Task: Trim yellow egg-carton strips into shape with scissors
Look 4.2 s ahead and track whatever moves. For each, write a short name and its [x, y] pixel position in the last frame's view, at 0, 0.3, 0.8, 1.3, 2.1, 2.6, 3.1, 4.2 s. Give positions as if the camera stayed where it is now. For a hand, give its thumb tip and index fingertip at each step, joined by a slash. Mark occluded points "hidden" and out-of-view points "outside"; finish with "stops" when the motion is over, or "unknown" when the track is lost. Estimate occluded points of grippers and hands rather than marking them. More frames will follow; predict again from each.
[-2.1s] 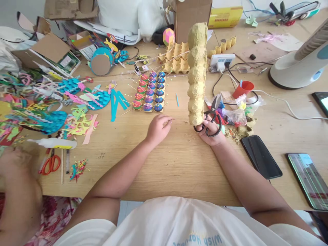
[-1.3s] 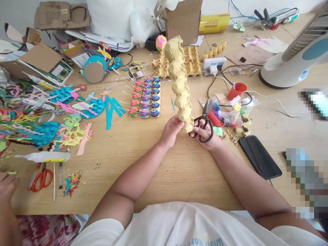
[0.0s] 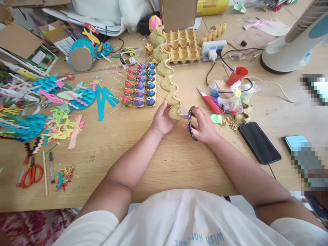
yellow egg-carton strip: [166, 74] [168, 73] [171, 78] [173, 81] [174, 79] [189, 80] [210, 84] [209, 88]
black-handled scissors: [190, 119] [195, 116] [194, 125] [212, 106] [215, 85] [210, 105] [233, 99] [232, 100]
small thin blue strip: [170, 92] [170, 92] [170, 92] [170, 92] [170, 92] [170, 92] [170, 92] [185, 97]
left hand: [165, 96]/[177, 96] [166, 97]/[177, 98] [169, 99]/[179, 100] [170, 99]/[179, 99] [171, 100]/[180, 99] [187, 106]/[190, 107] [184, 113]/[178, 102] [188, 105]/[185, 100]
right hand: [181, 125]/[189, 118] [184, 125]/[195, 117] [187, 129]/[196, 126] [209, 105]/[204, 113] [208, 77]/[207, 88] [191, 111]/[199, 109] [212, 105]/[217, 102] [213, 105]/[216, 103]

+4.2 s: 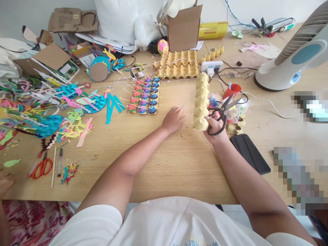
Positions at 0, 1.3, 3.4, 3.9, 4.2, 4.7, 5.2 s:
yellow egg-carton strip: [201, 102] [203, 98] [189, 103] [170, 108] [176, 108] stops
black-handled scissors: [221, 113] [225, 111] [215, 117] [192, 124] [191, 125] [186, 126] [187, 124]
small thin blue strip: [182, 107] [174, 114] [174, 114] [174, 114] [174, 114] hidden hidden
left hand: [186, 115]/[183, 109] [169, 144]/[168, 127] unknown
right hand: [204, 116]/[208, 115] [208, 114]/[214, 112] [195, 123]/[201, 120] [179, 131]/[186, 128] [182, 129]/[190, 129] [180, 129]/[185, 134] [235, 139]/[234, 129]

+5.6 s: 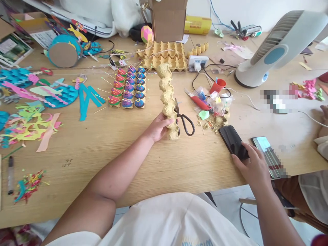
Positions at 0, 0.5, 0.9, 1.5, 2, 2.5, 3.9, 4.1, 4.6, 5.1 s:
yellow egg-carton strip: [168, 100] [168, 101] [168, 100] [173, 100] [171, 98] [162, 96] [167, 78] [161, 68] [158, 69] [147, 62]
black-handled scissors: [180, 118] [180, 118] [180, 118] [182, 122] [182, 121] [184, 112] [188, 116] [184, 116] [184, 116] [181, 120]
left hand: [175, 120]/[174, 113] [175, 120]/[174, 112] [174, 120]/[173, 112] [176, 122]/[176, 115] [175, 122]/[175, 113] [172, 115]/[169, 110] [169, 111]/[171, 104] [168, 110]/[169, 101] [167, 110]/[167, 107] [165, 108]/[162, 105]
right hand: [234, 154]/[240, 142] [234, 153]/[238, 143] [189, 122]/[188, 116] [181, 132]/[180, 128] [176, 124]/[179, 127] [172, 120]/[177, 116] [177, 119]/[180, 110] [177, 121]/[180, 118] [177, 118]/[185, 125] [178, 123]/[184, 127]

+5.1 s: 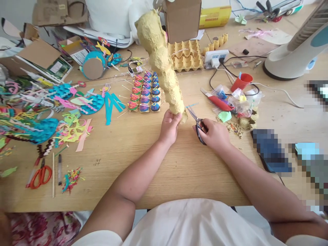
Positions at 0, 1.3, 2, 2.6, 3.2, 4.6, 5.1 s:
yellow egg-carton strip: [163, 67] [154, 67] [155, 70] [158, 71] [157, 72] [167, 79] [168, 80]
left hand: [181, 113]/[178, 109] [179, 111]/[176, 109] [179, 111]/[175, 107] [179, 111]/[176, 108] [178, 111]/[176, 110] [175, 110]/[176, 108] [175, 110]/[175, 107]
right hand: [194, 126]/[202, 131] [190, 130]/[199, 136] [190, 130]/[198, 136] [192, 126]/[201, 133] [191, 128]/[200, 135] stops

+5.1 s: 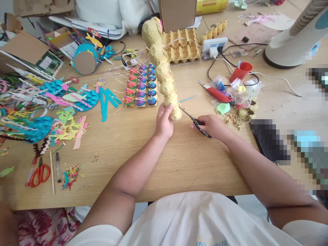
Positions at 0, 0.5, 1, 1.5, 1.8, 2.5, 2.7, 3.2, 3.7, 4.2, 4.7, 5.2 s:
yellow egg-carton strip: [162, 70] [162, 71] [161, 72] [168, 75] [170, 78] [172, 78] [173, 79] [173, 79] [171, 78] [168, 79] [167, 78] [165, 79]
black-handled scissors: [195, 121] [195, 121] [198, 117] [201, 114] [198, 117] [191, 123] [191, 123] [192, 123] [192, 122] [193, 119] stops
left hand: [172, 102]/[172, 100] [171, 102]/[171, 101] [169, 101]/[172, 101] [174, 102]/[178, 105] [171, 101]/[178, 103] [168, 102]/[178, 103] [168, 102]/[178, 104] [169, 103]/[178, 103] [167, 102]/[177, 100] [167, 102]/[175, 100] [167, 101]/[175, 99] [167, 102]/[173, 97]
right hand: [188, 123]/[200, 129] [189, 124]/[199, 129] [190, 120]/[203, 125] [187, 120]/[191, 119] [189, 125]/[195, 122] [185, 133]/[192, 123] [185, 132]/[192, 123] [187, 130]/[194, 124] [189, 127]/[196, 123] [190, 123]/[199, 123] [191, 124]/[194, 114] [191, 123]/[194, 115]

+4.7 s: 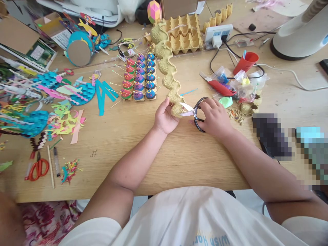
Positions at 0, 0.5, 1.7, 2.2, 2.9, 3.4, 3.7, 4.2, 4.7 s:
right hand: [192, 119]/[195, 109] [191, 118]/[195, 110] [194, 113]/[201, 115] [191, 117]/[195, 110] [192, 118]/[196, 111] [191, 116]/[197, 114] [191, 117]/[197, 116] [190, 117]/[194, 112] [189, 120]/[194, 110]

